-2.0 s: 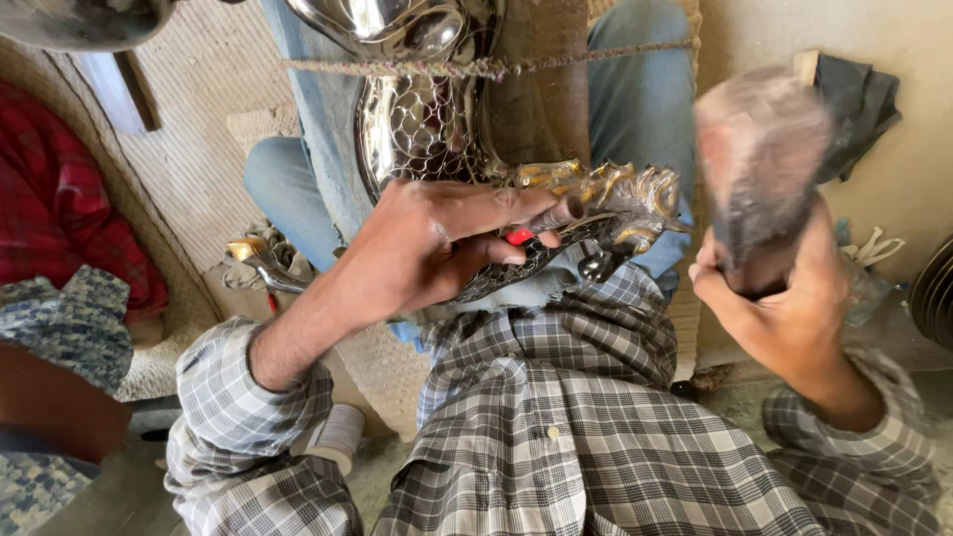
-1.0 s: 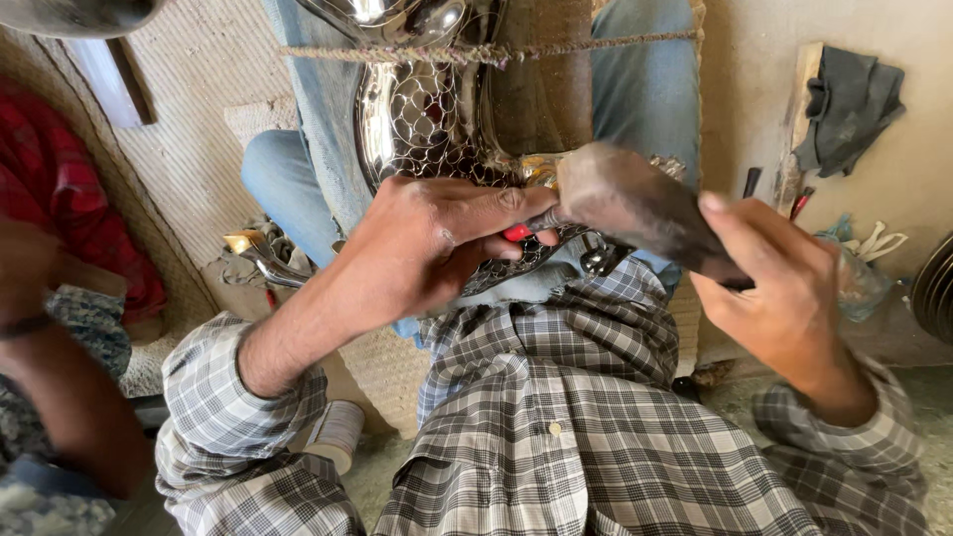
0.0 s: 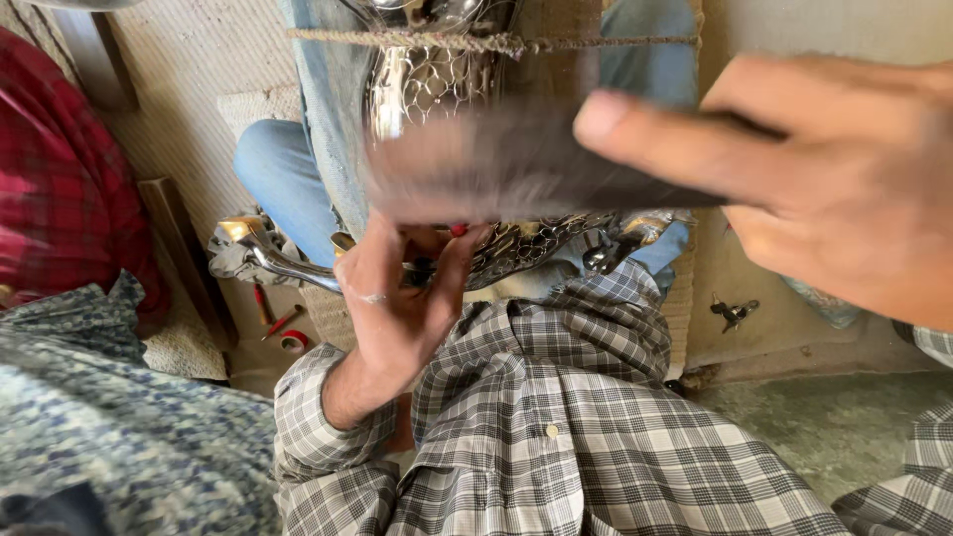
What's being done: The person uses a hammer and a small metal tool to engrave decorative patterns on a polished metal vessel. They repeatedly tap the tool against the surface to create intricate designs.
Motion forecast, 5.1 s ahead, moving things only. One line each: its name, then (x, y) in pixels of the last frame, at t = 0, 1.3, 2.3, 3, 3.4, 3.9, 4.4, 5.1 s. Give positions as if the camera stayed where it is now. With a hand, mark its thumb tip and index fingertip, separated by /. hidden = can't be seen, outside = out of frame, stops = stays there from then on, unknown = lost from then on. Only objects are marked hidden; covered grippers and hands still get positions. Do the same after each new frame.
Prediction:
dark wooden mallet stick: (558, 161) (653, 212) (770, 221) (748, 228) (817, 110) (607, 149) (764, 132) (758, 223)
small metal chisel with red band: (459, 228) (534, 229) (546, 235) (550, 232) (492, 214) (449, 225) (514, 202) (545, 244)
left hand: (466, 224)/(444, 219) (482, 232)/(554, 197) (506, 251)/(579, 209) (477, 239)/(573, 201) (485, 218)/(501, 184) (460, 219)/(441, 183) (482, 215)/(519, 167) (506, 261)/(574, 218)
right hand: (720, 169)/(617, 106) (689, 253)/(752, 185) (698, 270)/(800, 233) (694, 255)/(742, 219) (734, 216)/(813, 124) (750, 189)/(668, 113) (779, 184)/(849, 111) (668, 259)/(747, 223)

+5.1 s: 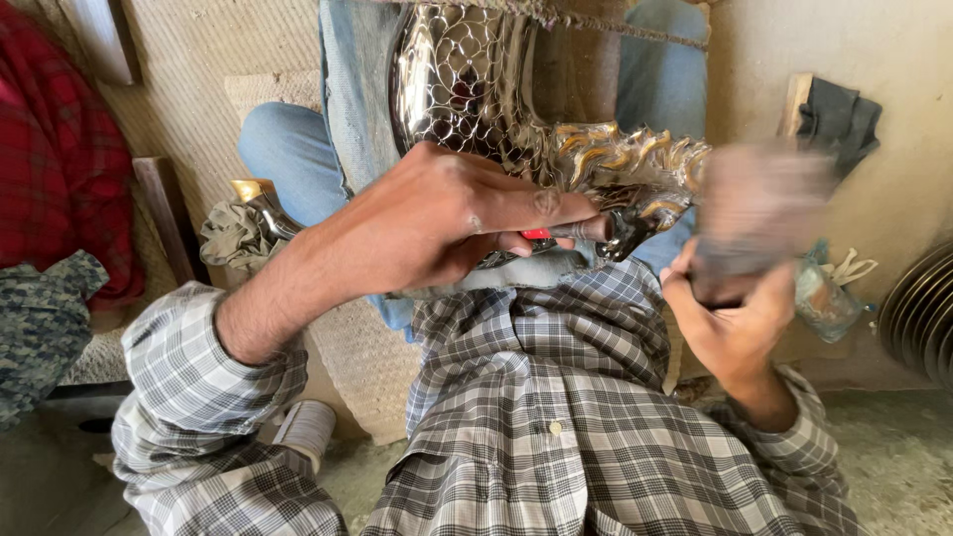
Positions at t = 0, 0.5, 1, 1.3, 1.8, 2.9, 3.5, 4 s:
dark wooden mallet stick: (752, 226) (717, 247) (824, 320) (807, 330) (683, 229) (683, 163) (804, 238) (741, 233)
small metal chisel with red band: (557, 231) (549, 200) (556, 249) (559, 257) (561, 233) (479, 205) (563, 242) (549, 214)
left hand: (516, 249)/(588, 203) (512, 220)/(582, 178) (486, 238)/(600, 232) (486, 254)/(605, 241) (473, 225)/(588, 203) (473, 218)/(474, 176) (481, 224)/(574, 210) (496, 226)/(581, 196)
right hand: (665, 261)/(743, 223) (660, 276)/(711, 245) (704, 282)/(849, 284) (685, 285)/(738, 289) (698, 253)/(763, 218) (778, 209)/(719, 165) (737, 234)/(777, 218) (716, 257)/(792, 221)

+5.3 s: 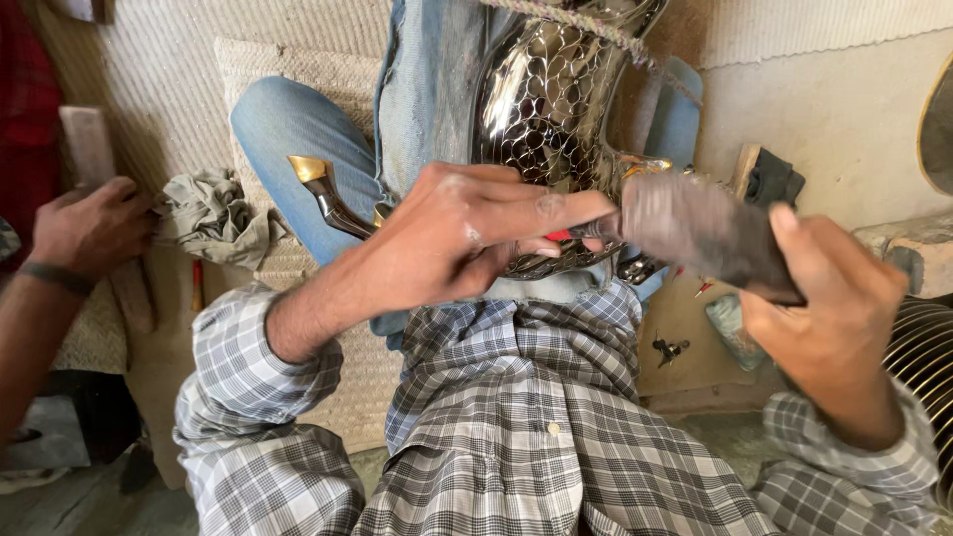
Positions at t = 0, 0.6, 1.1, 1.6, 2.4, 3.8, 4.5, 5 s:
dark wooden mallet stick: (712, 235) (769, 177) (807, 225) (726, 281) (911, 304) (781, 151) (731, 304) (770, 387)
small metal chisel with red band: (576, 231) (542, 218) (574, 238) (583, 242) (550, 255) (381, 221) (650, 249) (636, 274)
polished metal horse statue with gold mane: (548, 112) (548, 112) (548, 112) (548, 112) (548, 112) (531, 107) (573, 120) (573, 120)
left hand: (517, 242)/(602, 203) (513, 228)/(554, 183) (512, 240)/(581, 215) (514, 238)/(611, 220) (483, 241)/(564, 224) (382, 214)/(406, 204) (620, 262)/(694, 238) (612, 290)/(678, 269)
right hand: (748, 261)/(799, 218) (791, 252)/(821, 162) (789, 260)/(809, 209) (759, 291)/(808, 257) (791, 267)/(839, 246) (680, 200)/(750, 158) (632, 325)/(671, 310) (675, 348)/(774, 351)

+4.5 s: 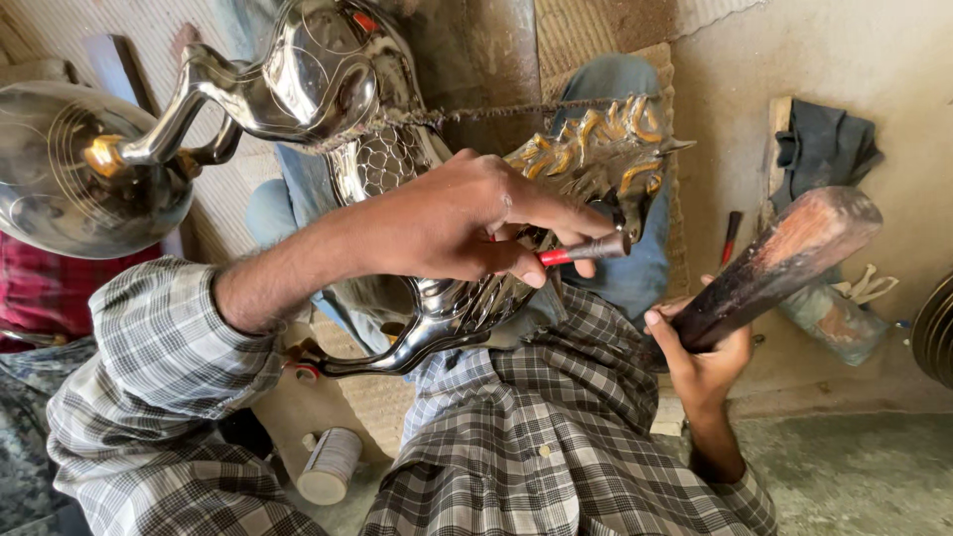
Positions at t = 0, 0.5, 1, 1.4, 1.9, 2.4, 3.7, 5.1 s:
dark wooden mallet stick: (767, 271) (814, 368) (703, 258) (815, 275) (718, 257) (735, 282) (636, 166) (727, 273)
small metal chisel with red band: (573, 253) (570, 280) (566, 236) (559, 238) (569, 255) (574, 276) (480, 225) (563, 266)
left hand: (549, 272)/(614, 232) (548, 302)/(616, 265) (538, 248)/(600, 209) (537, 265)/(580, 198) (541, 274)/(598, 228) (547, 295)/(615, 263) (484, 249)/(474, 192) (545, 289)/(591, 235)
right hand: (654, 315)/(697, 290) (693, 336)/(811, 324) (666, 311)/(699, 278) (707, 295)/(818, 262) (665, 309)/(702, 283) (673, 313)/(727, 293) (721, 210)/(682, 126) (662, 338)/(709, 277)

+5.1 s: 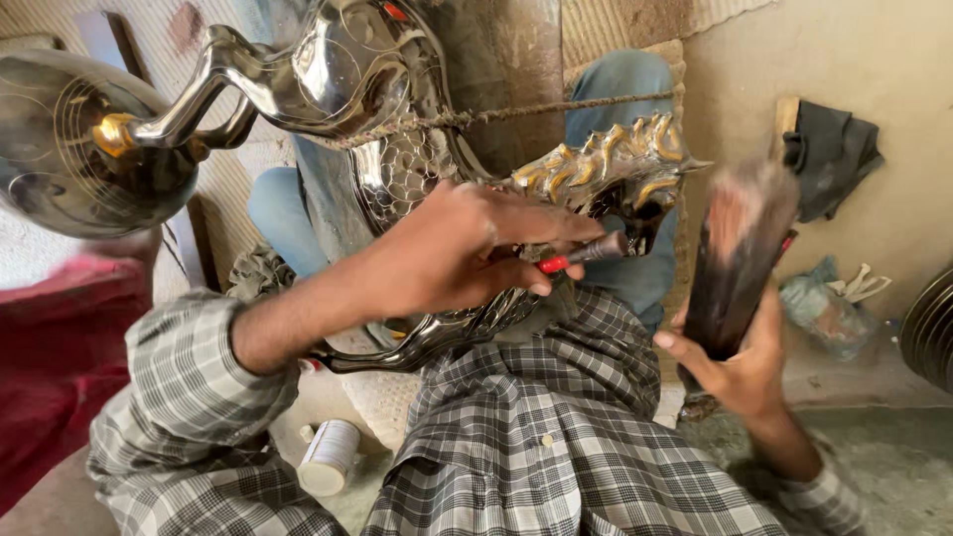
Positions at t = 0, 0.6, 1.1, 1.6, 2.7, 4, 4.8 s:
dark wooden mallet stick: (737, 268) (678, 309) (723, 280) (673, 284) (690, 345) (670, 187) (706, 129)
small metal chisel with red band: (572, 258) (577, 287) (571, 257) (570, 264) (564, 319) (515, 234) (463, 252)
left hand: (552, 281)/(601, 226) (546, 292)/(619, 274) (549, 273)/(591, 227) (540, 276)/(599, 239) (545, 333)/(604, 313) (497, 255)/(515, 195) (485, 265)/(449, 226)
right hand: (668, 332)/(718, 271) (679, 339)/(761, 327) (686, 318)/(740, 282) (678, 323)/(727, 287) (648, 336)/(697, 336) (713, 247)/(727, 155) (752, 209)/(746, 83)

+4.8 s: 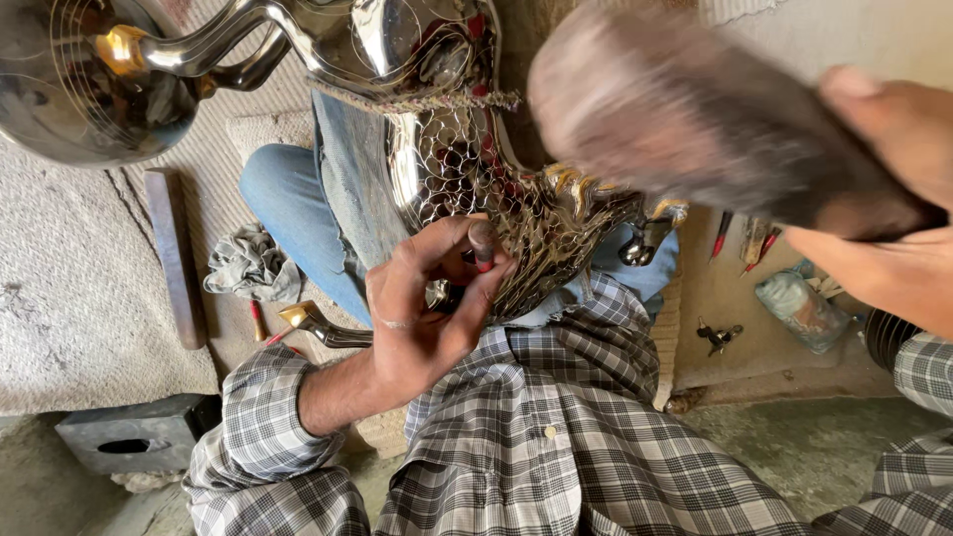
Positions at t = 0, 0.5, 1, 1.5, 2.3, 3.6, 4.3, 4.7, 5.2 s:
dark wooden mallet stick: (730, 131) (858, 173) (759, 333) (709, 347) (758, 319) (665, 356) (759, 236) (818, 205) (631, 211)
small metal chisel with red band: (482, 250) (498, 221) (599, 309) (597, 323) (573, 308) (564, 343) (514, 256) (525, 278) (476, 266)
left hand: (502, 264)/(470, 223) (506, 245)/(508, 191) (566, 319)/(648, 303) (561, 324)/(642, 320) (541, 313)/(617, 299) (541, 347)/(603, 351) (506, 280)/(524, 219) (483, 287)/(532, 245) (474, 271)/(471, 226)
right hand: (769, 211)/(777, 87) (768, 329)/(773, 234) (676, 353)/(734, 335) (695, 350)/(727, 351) (688, 338)/(757, 318) (660, 367)/(705, 369) (705, 278)/(787, 238) (719, 275)/(757, 239) (721, 250)/(683, 156)

